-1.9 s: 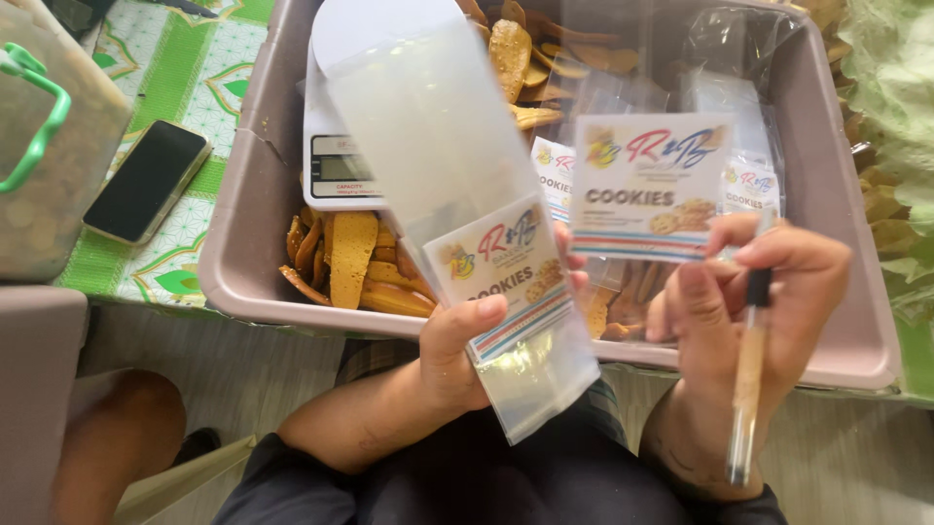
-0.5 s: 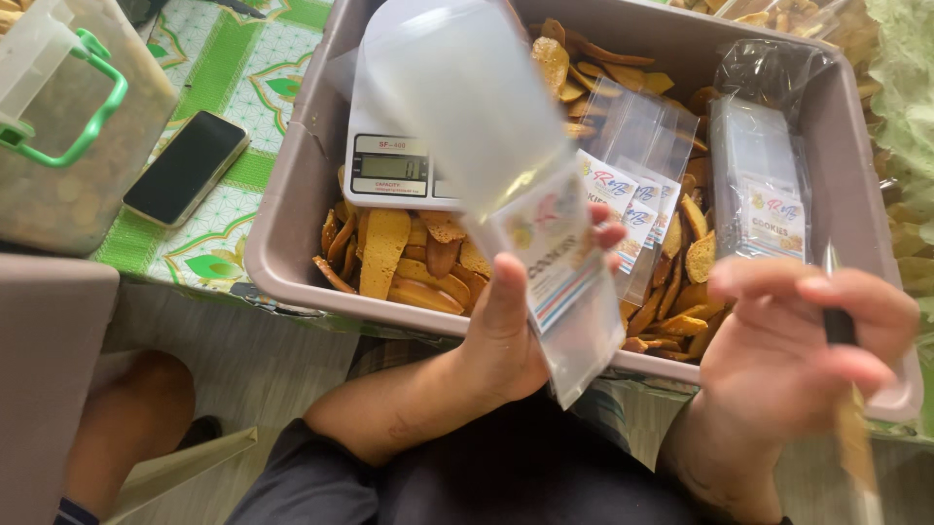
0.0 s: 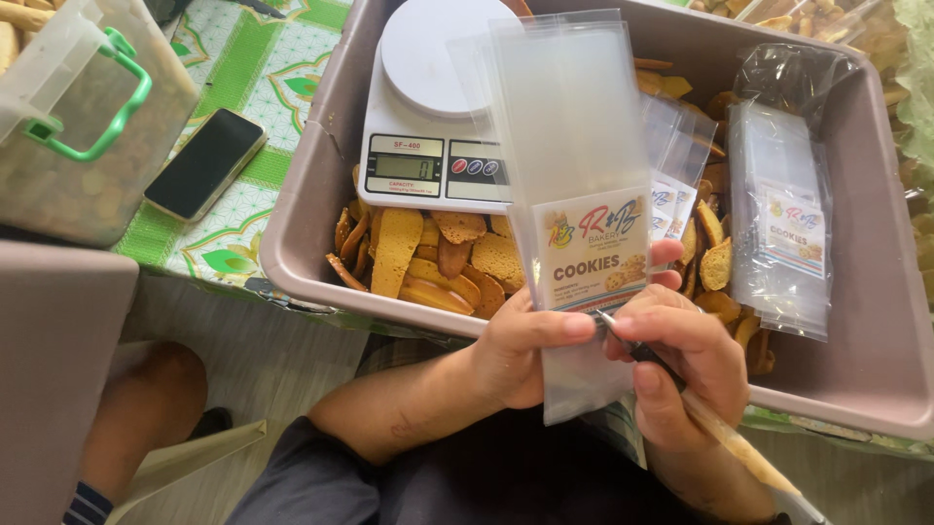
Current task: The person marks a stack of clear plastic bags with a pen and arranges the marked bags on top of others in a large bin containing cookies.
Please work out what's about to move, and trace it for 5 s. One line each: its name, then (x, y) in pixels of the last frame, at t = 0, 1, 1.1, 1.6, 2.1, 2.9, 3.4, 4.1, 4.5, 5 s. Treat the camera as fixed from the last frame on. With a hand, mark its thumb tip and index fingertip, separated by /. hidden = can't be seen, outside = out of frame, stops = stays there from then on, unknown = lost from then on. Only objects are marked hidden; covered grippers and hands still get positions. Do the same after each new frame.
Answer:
pen with black grip: (708, 419) (627, 386) (640, 399) (653, 394) (640, 379) (646, 382) (640, 384) (764, 379) (714, 377) (642, 397)
stack of clear labeled cookie bags: (572, 219) (494, 210) (487, 237) (481, 262) (491, 276) (499, 293) (489, 286) (437, 329) (473, 329) (465, 261)
left hand: (574, 307)/(652, 256) (588, 347)/(601, 222) (561, 341)/(582, 206) (555, 372)/(514, 195) (589, 409)/(530, 198) (444, 410)/(335, 178) (592, 428)/(477, 172) (540, 426)/(392, 227) (590, 428)/(428, 233) (565, 319)/(512, 198)
right hand: (637, 367)/(624, 325) (565, 397)/(638, 323) (574, 389)/(641, 320) (586, 399)/(647, 323) (574, 371)/(647, 315) (582, 368)/(649, 315) (575, 362)/(644, 311) (737, 375)/(750, 294) (657, 370)/(708, 296) (567, 374)/(642, 324)

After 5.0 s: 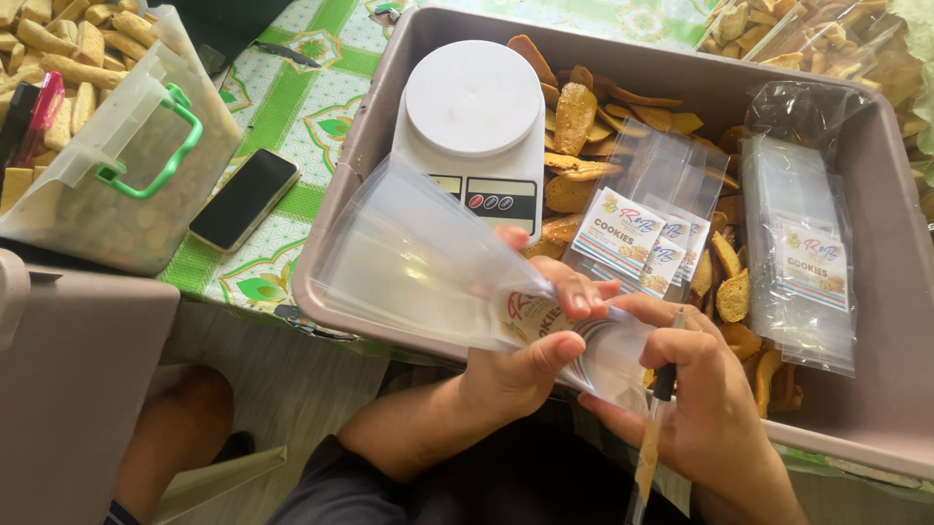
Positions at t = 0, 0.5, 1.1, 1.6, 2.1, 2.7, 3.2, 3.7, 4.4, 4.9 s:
pen with black grip: (655, 423) (638, 419) (668, 405) (789, 433) (766, 445) (768, 462) (769, 463) (785, 467) (773, 412) (855, 355)
stack of clear labeled cookie bags: (482, 289) (479, 299) (539, 233) (580, 241) (606, 235) (626, 244) (619, 246) (598, 242) (601, 236) (506, 255)
left hand: (574, 343)/(524, 231) (561, 344)/(535, 267) (624, 358)/(607, 226) (567, 299)/(646, 264) (606, 348)/(680, 289) (601, 347)/(688, 303) (597, 352)/(683, 295) (594, 350)/(670, 285) (625, 338)/(664, 260) (526, 312)/(576, 242)
right hand: (581, 399)/(653, 350) (578, 385)/(630, 344) (605, 380)/(661, 329) (784, 495)/(751, 351) (708, 387)/(728, 370) (684, 365)/(704, 383) (694, 374)/(711, 387) (716, 371)/(730, 383) (680, 376)/(750, 340) (794, 300)/(856, 283)

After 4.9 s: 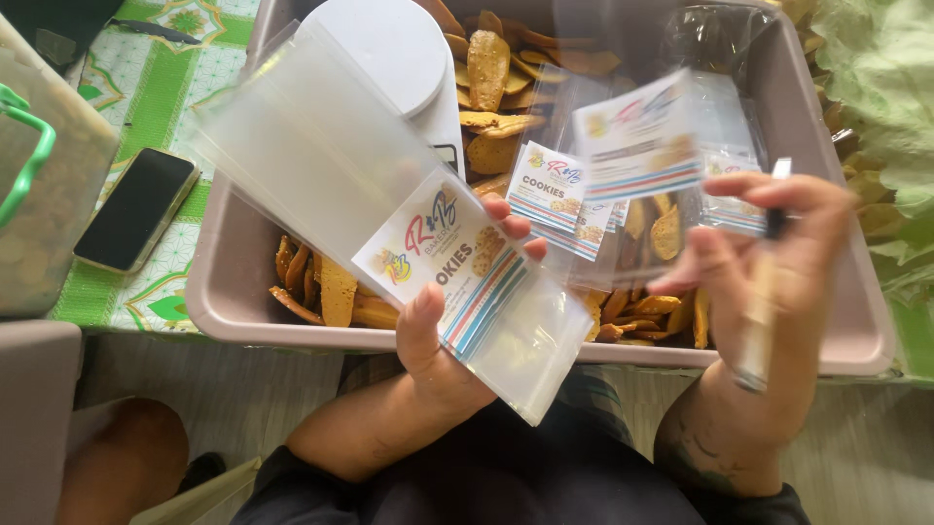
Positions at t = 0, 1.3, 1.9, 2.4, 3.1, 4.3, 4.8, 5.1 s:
pen with black grip: (765, 277) (669, 405) (689, 408) (691, 403) (697, 361) (678, 404) (665, 405) (686, 408)
stack of clear labeled cookie bags: (401, 226) (495, 198) (480, 204) (483, 201) (473, 220) (492, 214) (490, 213) (470, 205)
clear labeled cookie bag: (630, 124) (565, 140) (565, 140) (565, 140) (565, 140) hidden hidden hidden
clear labeled cookie bag: hidden hidden hidden hidden (535, 212) (557, 146) stops
left hand: (427, 288)/(482, 200) (502, 291)/(578, 231) (491, 295)/(544, 191) (496, 300)/(539, 193) (506, 283)/(557, 213) (441, 239)/(525, 175) (437, 244)/(531, 186) (424, 246)/(496, 165)
right hand: (703, 230)/(762, 203) (580, 320)/(602, 340) (624, 325)/(645, 331) (621, 316)/(641, 332) (617, 292)/(667, 273) (581, 327)/(605, 342) (572, 321)/(592, 344) (611, 325)/(626, 334)

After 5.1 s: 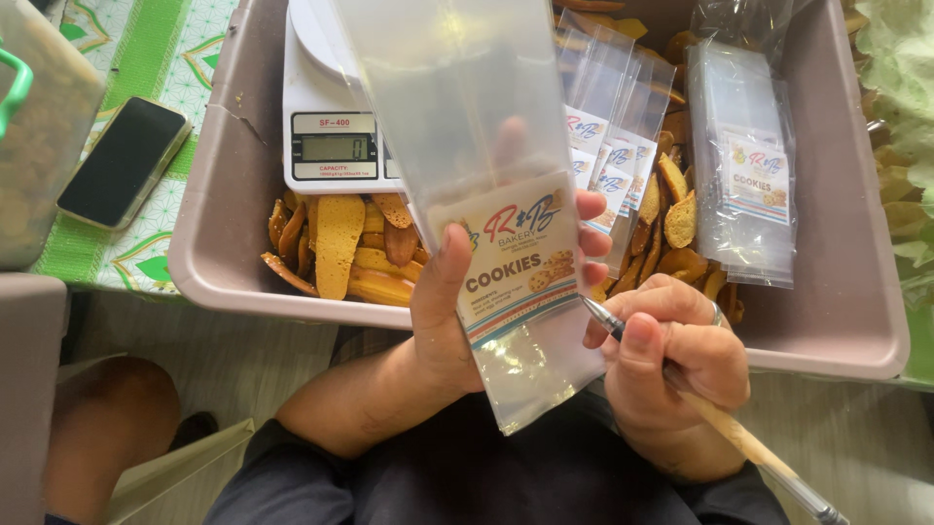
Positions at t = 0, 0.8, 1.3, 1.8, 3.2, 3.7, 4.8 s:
pen with black grip: (711, 413) (734, 388) (759, 361) (738, 353) (737, 354) (583, 426) (690, 398)
stack of clear labeled cookie bags: (489, 182) (489, 186) (495, 193) (429, 196) (440, 218) (453, 188) (528, 167)
clear labeled cookie bag: hidden hidden (621, 156) (710, 201) (612, 140) stops
left hand: (438, 226)/(518, 140) (451, 229)/(517, 136) (468, 229)/(571, 192) (379, 256)/(451, 146) (417, 263)/(523, 179) (476, 245)/(552, 183) (504, 246)/(599, 221)
right hand: (634, 320)/(648, 329) (650, 339)/(691, 294) (691, 280)/(757, 260) (680, 234)/(712, 248) (691, 251)/(699, 228) (537, 435)/(545, 360) (605, 306)/(628, 324)

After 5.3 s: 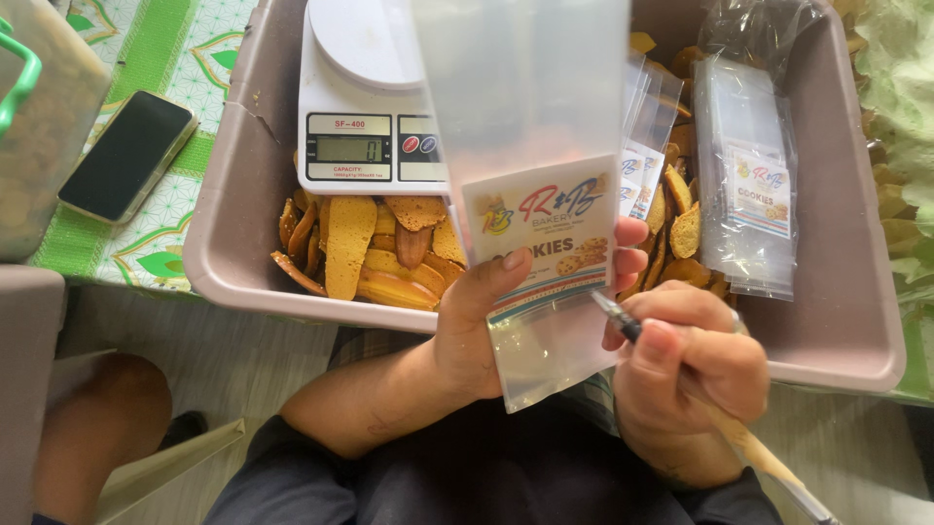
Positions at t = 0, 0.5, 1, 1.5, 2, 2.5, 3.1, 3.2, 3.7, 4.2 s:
pen with black grip: (708, 408) (715, 402) (723, 360) (845, 313) (765, 411) (692, 422) (694, 423) (701, 422) (699, 415) (674, 351)
stack of clear labeled cookie bags: (533, 175) (526, 170) (530, 177) (432, 197) (538, 193) (554, 198) (549, 194) (535, 192) (533, 190) (545, 187)
clear labeled cookie bag: hidden hidden hidden (734, 120) (653, 143) stops
left hand: (513, 256)/(612, 230) (511, 255)/(606, 224) (527, 259)/(610, 212) (442, 282)/(528, 201) (462, 215)/(606, 209) (467, 217)/(618, 208) (465, 219)/(618, 223) (460, 224)/(615, 211) (448, 222)/(613, 229) (495, 233)/(610, 198)
right hand: (646, 331)/(666, 328) (652, 308)/(673, 319) (615, 329)/(697, 285) (780, 229)/(815, 234) (783, 400)/(716, 320) (615, 335)/(635, 345) (626, 338)/(646, 343) (648, 343)/(666, 348) (632, 316)/(645, 335) (587, 319)/(664, 272)

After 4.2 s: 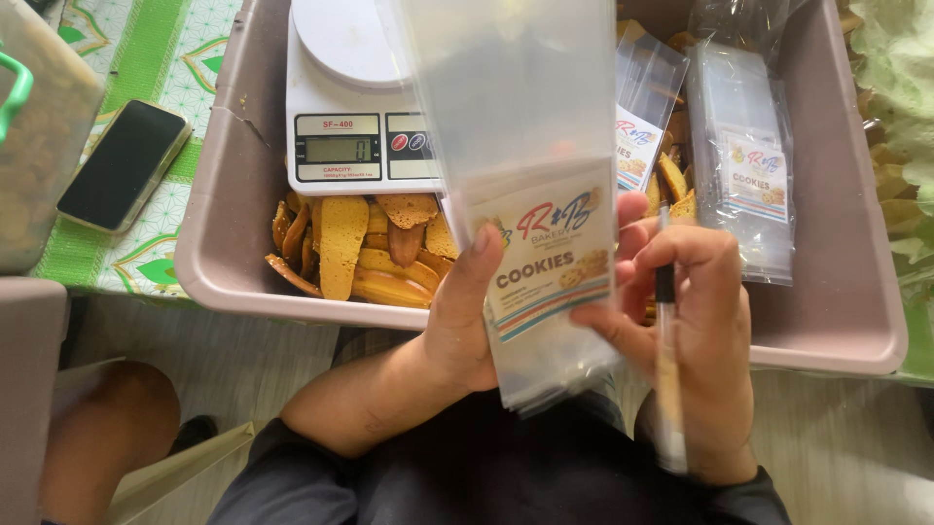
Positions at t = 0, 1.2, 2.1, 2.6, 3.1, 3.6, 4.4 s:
pen with black grip: (667, 338) (741, 353) (718, 395) (737, 395) (743, 388) (727, 332) (781, 330)
stack of clear labeled cookie bags: (528, 175) (541, 173) (560, 174) (549, 173) (548, 173) (554, 182) (485, 201)
clear labeled cookie bag: (537, 182) (636, 119) stops
clear labeled cookie bag: hidden hidden hidden hidden hidden (568, 192) (522, 132)
left hand: (477, 224)/(597, 184) (491, 193)/(619, 208) (478, 196)/(623, 202) (474, 199)/(629, 217) (473, 197)/(628, 204) (503, 206)/(627, 195) (444, 223)/(564, 171)
right hand: (578, 309)/(654, 258) (687, 306)/(665, 270) (626, 289)/(646, 318) (670, 290)/(681, 310) (673, 291)/(695, 302) (645, 273)/(728, 263) (724, 278)/(738, 240)

